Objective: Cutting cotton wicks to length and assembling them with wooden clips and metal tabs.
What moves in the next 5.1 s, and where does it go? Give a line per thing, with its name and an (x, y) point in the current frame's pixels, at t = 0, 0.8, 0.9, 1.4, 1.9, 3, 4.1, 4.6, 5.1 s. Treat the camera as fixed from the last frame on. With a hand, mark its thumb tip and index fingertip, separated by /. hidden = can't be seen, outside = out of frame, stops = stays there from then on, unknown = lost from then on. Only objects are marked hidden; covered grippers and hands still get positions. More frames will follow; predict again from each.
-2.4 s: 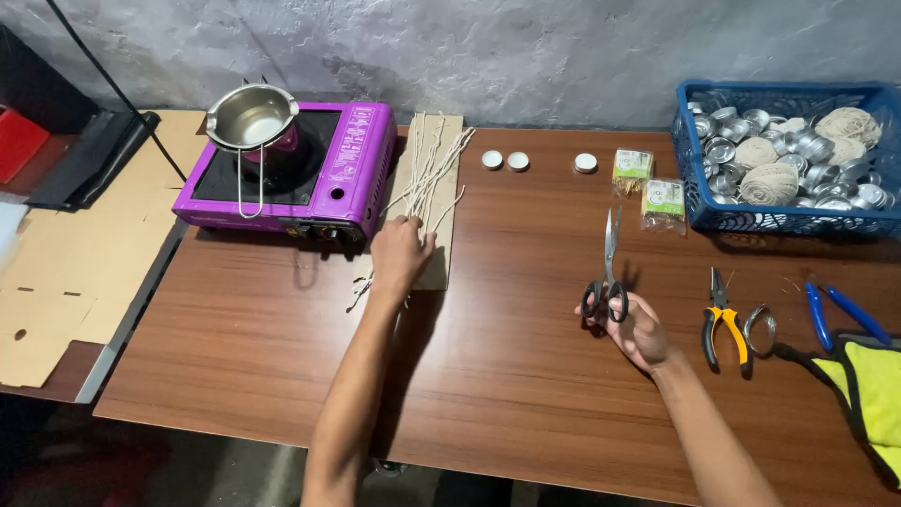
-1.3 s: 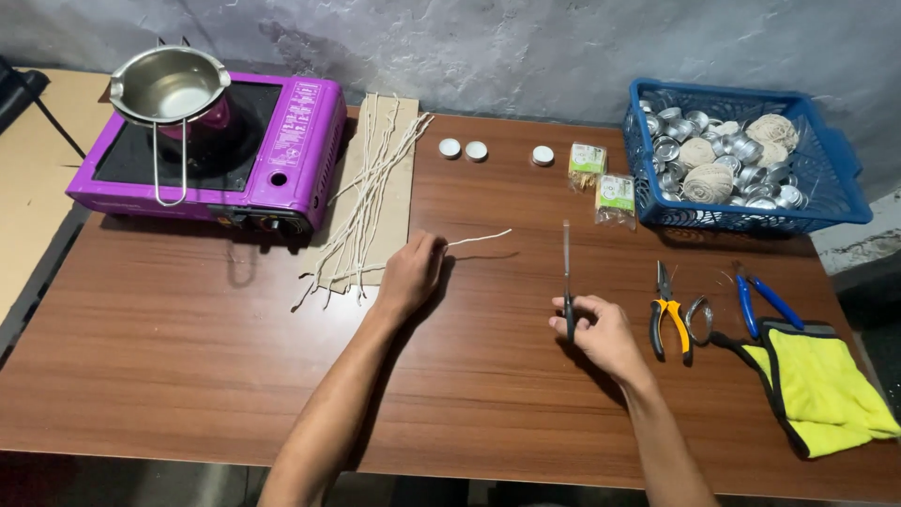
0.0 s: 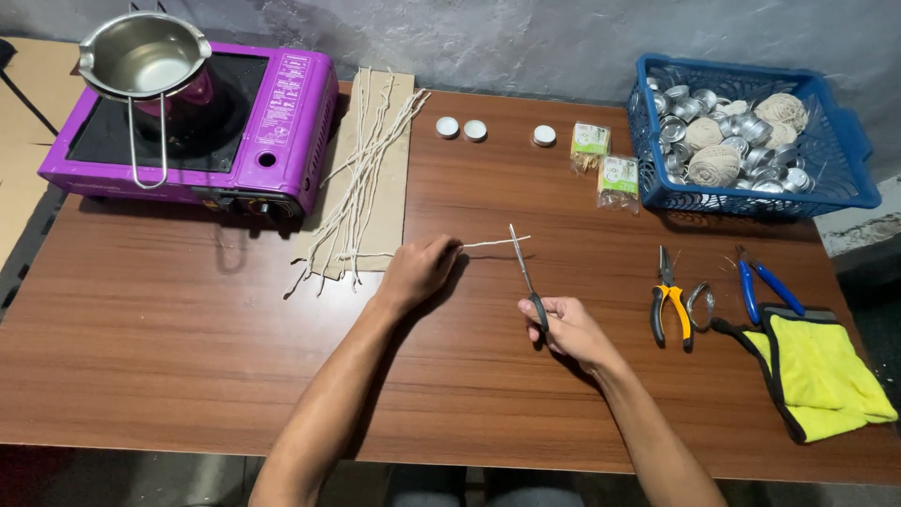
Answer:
black-handled scissors: (528, 280) (528, 280) (527, 280) (527, 280) (528, 279) (526, 281) (525, 282) (553, 265) (558, 260)
short piece of white wick: hidden hidden hidden hidden hidden hidden hidden (538, 235) (532, 254)
right hand: (520, 303)/(527, 325) (519, 302)/(526, 323) (519, 302)/(526, 324) (518, 304)/(524, 324) (518, 302)/(522, 324) (520, 297)/(529, 323) (520, 298)/(528, 321) (574, 271)/(541, 308) (592, 260)/(540, 300)

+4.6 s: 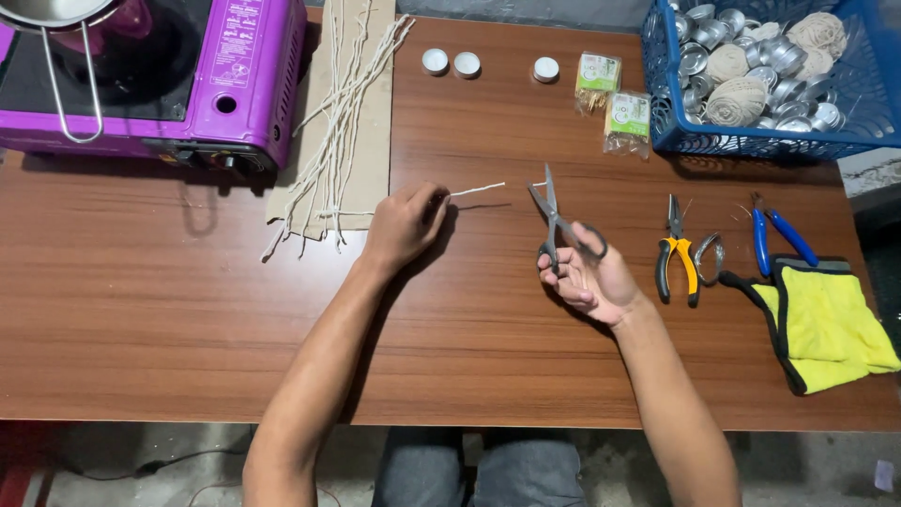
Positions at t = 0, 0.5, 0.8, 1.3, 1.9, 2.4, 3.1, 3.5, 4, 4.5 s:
black-handled scissors: (553, 217) (558, 210) (578, 198) (588, 212) (618, 206) (625, 212) (618, 208) stops
long white cotton wick: (415, 203) (414, 200) (393, 173) (330, 85) hidden hidden hidden hidden hidden hidden
short piece of white wick: (538, 184) (532, 205) stops
left hand: (445, 202)/(449, 195) (445, 200)/(447, 194) (414, 166)/(414, 166) (350, 71)/(346, 73) (357, 162)/(336, 148) (367, 194)/(345, 178) (354, 196)/(343, 176) stops
right hand: (576, 223)/(540, 264) (596, 211)/(539, 256) (596, 212)/(546, 243) (564, 242)/(563, 240) (610, 247)/(642, 234) (615, 239)/(644, 235) (609, 226)/(633, 224) (603, 117)/(598, 113) (589, 109)/(587, 115) (591, 116)/(590, 114)

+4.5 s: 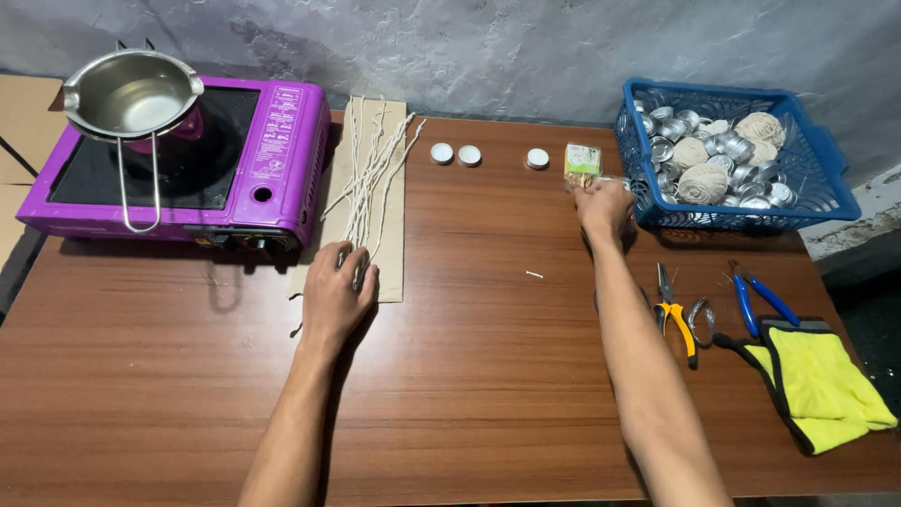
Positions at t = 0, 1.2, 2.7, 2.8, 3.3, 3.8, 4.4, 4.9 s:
left hand: (373, 267)/(363, 251) (388, 268)/(384, 252) unknown
right hand: (579, 194)/(578, 192) (558, 300)/(556, 292) (548, 291)/(547, 282) (547, 292)/(545, 282) (544, 293)/(547, 294) (536, 295)/(539, 293) (538, 294)/(541, 294) (542, 285)/(538, 285)

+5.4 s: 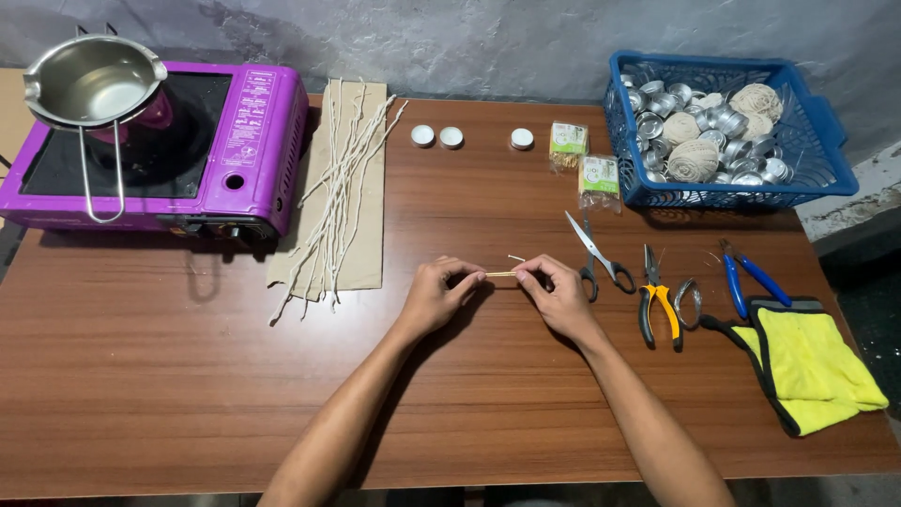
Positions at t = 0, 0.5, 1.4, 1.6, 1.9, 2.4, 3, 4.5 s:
short piece of white wick: (515, 258) (516, 257) (526, 256) (519, 261) (517, 266) (502, 274) (499, 277) (496, 282)
right hand: (518, 272)/(513, 271) (531, 262)/(524, 261) (536, 260)/(533, 255) (527, 265)/(525, 257) (520, 268)/(520, 259) (510, 279)/(512, 251) (505, 281)/(501, 265) (501, 285)/(496, 280)

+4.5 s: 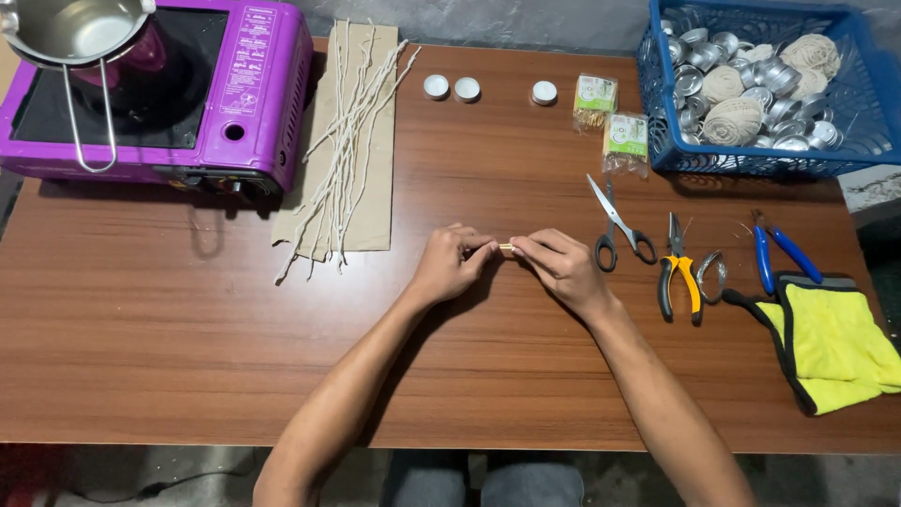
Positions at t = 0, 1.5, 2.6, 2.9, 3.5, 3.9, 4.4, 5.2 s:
pair of thin wooden sticks: (507, 246) (513, 254) (514, 249) (516, 251) (515, 251) (520, 257) (522, 258) (512, 255)
left hand: (494, 247)/(501, 245) (501, 262)/(505, 260) (499, 255)/(505, 255) (499, 256)/(506, 256) (501, 256)/(502, 259) (509, 266)/(502, 265) (508, 265)/(503, 263) (500, 264)/(502, 264)

